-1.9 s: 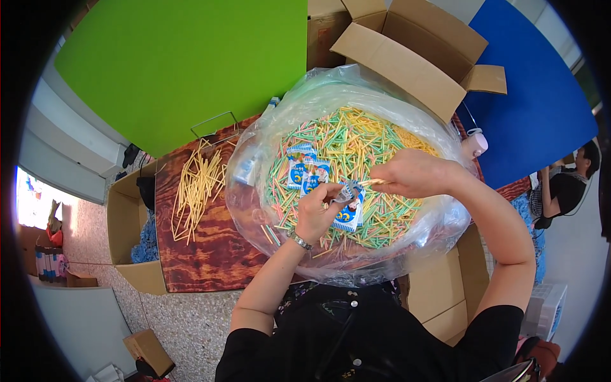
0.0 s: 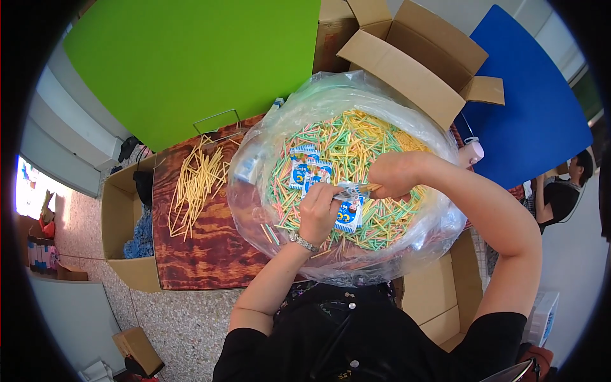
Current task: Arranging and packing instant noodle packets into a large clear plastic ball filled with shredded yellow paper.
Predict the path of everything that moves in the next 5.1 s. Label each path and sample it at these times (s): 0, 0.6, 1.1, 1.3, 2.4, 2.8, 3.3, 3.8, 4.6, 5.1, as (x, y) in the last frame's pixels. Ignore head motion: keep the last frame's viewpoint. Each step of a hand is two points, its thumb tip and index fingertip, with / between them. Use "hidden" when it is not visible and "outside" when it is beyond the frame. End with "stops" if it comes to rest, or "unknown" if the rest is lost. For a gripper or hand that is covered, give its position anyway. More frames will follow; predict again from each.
blue and white snack packet: (347, 192) (339, 180) (317, 188) stops
blue and white snack packet: (347, 213) (347, 213) (347, 207) (347, 206) (355, 199) (354, 201) (356, 200) (351, 190) (347, 190) (342, 187)
bunch of yellow sticks: hidden hidden hidden hidden hidden hidden hidden (387, 174) (364, 183) (359, 178)
left hand: (337, 196)/(339, 189) (334, 193)/(335, 188) (311, 188)/(305, 183) (313, 189)/(303, 179) (355, 200)/(340, 202) (356, 201)/(342, 203) (357, 201)/(345, 200) (351, 198)/(343, 190) (339, 195)/(340, 187) (339, 196)/(336, 188)
right hand: (378, 197)/(395, 199) (366, 170)/(359, 152) (353, 197)/(358, 186) (358, 192)/(359, 185) (410, 147)/(408, 139) (411, 148)/(411, 144) (410, 153)/(406, 141) (387, 185)/(387, 181) (391, 185)/(388, 181) (390, 184)/(384, 175)

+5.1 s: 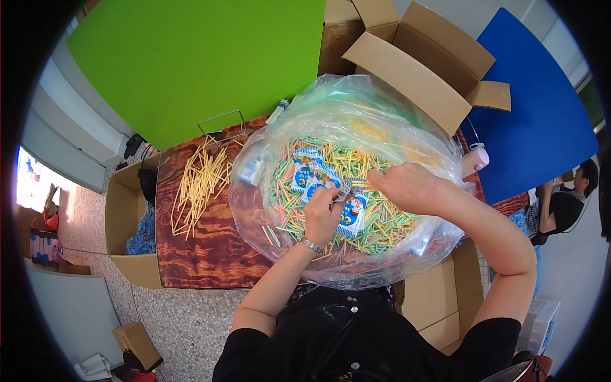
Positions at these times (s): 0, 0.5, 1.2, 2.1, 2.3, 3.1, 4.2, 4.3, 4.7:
blue and white snack packet: (344, 191) (347, 194) (320, 186) stops
blue and white snack packet: (351, 215) (351, 215) (351, 215) (356, 210) (358, 200) (357, 200) (351, 192) stops
left hand: (340, 200)/(338, 192) (342, 201)/(344, 192) (318, 189)/(323, 183) (337, 197)/(329, 185) (351, 201)/(342, 207) (354, 200)/(341, 205) (349, 201)/(339, 198) (348, 201)/(340, 197) (351, 201)/(346, 192)
right hand: (392, 189)/(386, 181) (387, 193)/(388, 187) (387, 178)/(385, 170) (367, 192)/(365, 186) (359, 190)/(361, 187) (416, 164)/(415, 156) (383, 193)/(391, 190) (383, 194)/(390, 188) (374, 196)/(378, 183)

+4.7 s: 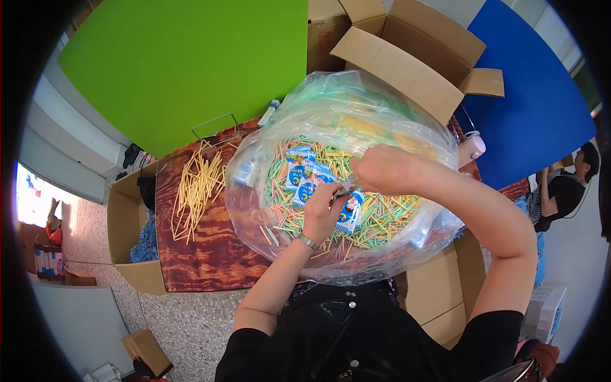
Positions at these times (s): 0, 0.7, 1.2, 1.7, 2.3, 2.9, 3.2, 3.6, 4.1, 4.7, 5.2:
blue and white snack packet: (345, 189) (313, 192) (304, 198) stops
blue and white snack packet: (347, 214) (343, 207) (348, 201) (360, 189) (361, 197) (356, 206) (357, 206) (353, 205) (352, 201) (347, 192) (344, 192)
bunch of yellow sticks: hidden hidden hidden hidden hidden hidden hidden hidden (399, 178) (385, 184) (372, 182)
left hand: (345, 197)/(340, 188) (302, 195)/(298, 189) (348, 203)/(338, 197) (356, 193)/(350, 191) (365, 199)/(357, 202) (359, 207)/(349, 211) (360, 205)/(350, 210) (357, 203)/(351, 205) (355, 197)/(357, 197) (348, 193)/(345, 194) (346, 193)/(337, 190)
right hand: (367, 190)/(371, 177) (356, 194)/(360, 187) (361, 192)/(363, 186) (374, 183)/(373, 178) (370, 189)/(372, 183) (418, 159)/(417, 155) (411, 157)/(409, 148) (413, 155)/(410, 149) (400, 185)/(400, 194) (381, 195)/(382, 203) (377, 194)/(386, 187)

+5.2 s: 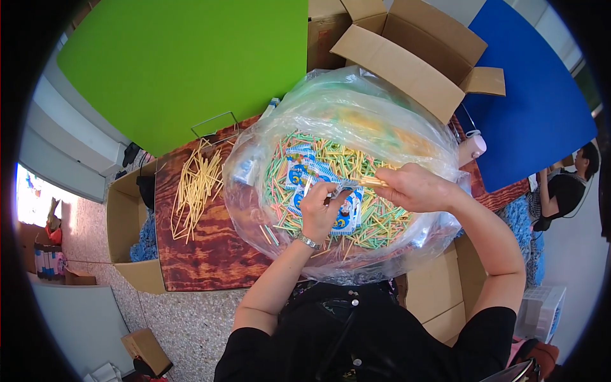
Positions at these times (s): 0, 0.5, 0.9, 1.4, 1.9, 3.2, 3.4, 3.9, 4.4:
blue and white snack packet: (345, 191) (343, 193) (353, 193) (346, 182) (303, 207) (306, 188) stops
blue and white snack packet: (344, 218) (344, 218) (344, 218) (344, 218) (344, 218) (345, 205) (348, 202) (355, 195) (359, 199)
left hand: (347, 192)/(338, 189) (344, 196)/(337, 190) (345, 199)/(347, 185) (337, 193)/(339, 178) (295, 211)/(291, 211) (313, 195)/(296, 176) (338, 199)/(327, 181) (348, 201)/(336, 206) (352, 207)/(347, 209)
right hand: (378, 193)/(387, 187) (382, 193)/(385, 185) (382, 189)/(383, 179) (361, 183)/(351, 164) (326, 187)/(324, 177) (356, 188)/(361, 182) (358, 189)/(362, 181) (388, 170)/(383, 165) (417, 153)/(417, 150)

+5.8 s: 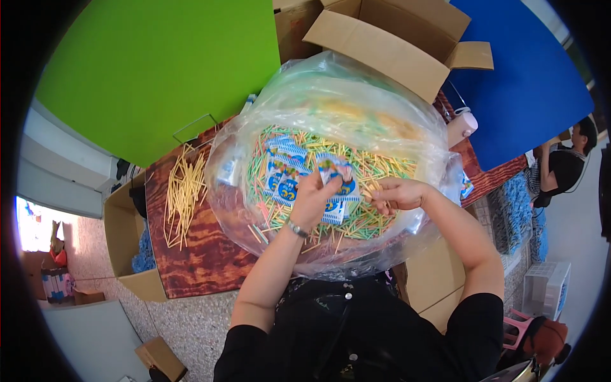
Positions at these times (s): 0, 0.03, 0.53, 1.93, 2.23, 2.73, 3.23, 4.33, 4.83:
blue and white snack packet: (336, 175) (337, 176) (335, 178) (318, 194) (322, 191) (313, 191) (285, 193) stops
blue and white snack packet: (332, 209) (332, 209) (332, 209) (332, 209) (332, 209) (332, 209) (328, 199) (338, 188) (340, 188)
bunch of yellow sticks: (371, 190) (369, 193) (362, 198) (335, 184) hidden hidden hidden hidden hidden
left hand: (339, 178)/(343, 166) (339, 179)/(344, 166) (338, 180)/(346, 173) (320, 195)/(312, 194) (327, 197)/(317, 189) (327, 196)/(315, 182) (289, 205)/(279, 195) (332, 193)/(324, 195) (338, 191)/(330, 193)
right hand: (372, 188)/(369, 196) (370, 191)/(367, 200) (358, 203)/(357, 208) (358, 186)/(357, 184) (348, 184)/(348, 180) (336, 177)/(325, 173) (338, 187)/(340, 175) (349, 174)/(341, 162) (342, 177)/(341, 172)

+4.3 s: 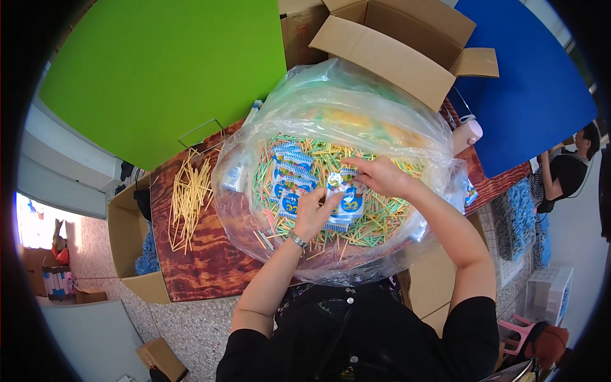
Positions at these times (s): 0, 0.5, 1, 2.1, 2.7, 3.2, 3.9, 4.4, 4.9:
blue and white snack packet: (346, 193) (347, 193) (343, 187) (347, 191) (368, 194) (342, 192) (331, 190) (321, 194) (302, 198)
left hand: (339, 198)/(332, 200) (346, 196)/(338, 198) (340, 188)/(331, 194) (346, 194)/(339, 198) (363, 193)/(366, 183) (340, 200)/(331, 196) (328, 199)/(329, 180) (315, 203)/(314, 185) (295, 193)/(288, 196)
right hand: (357, 180)/(349, 167) (351, 183)/(349, 177) (407, 119)/(401, 112) (411, 137)/(409, 134) (370, 199)/(366, 208) (375, 192)/(376, 183) (359, 185)/(342, 170) (337, 193)/(320, 171) (351, 197)/(358, 182)

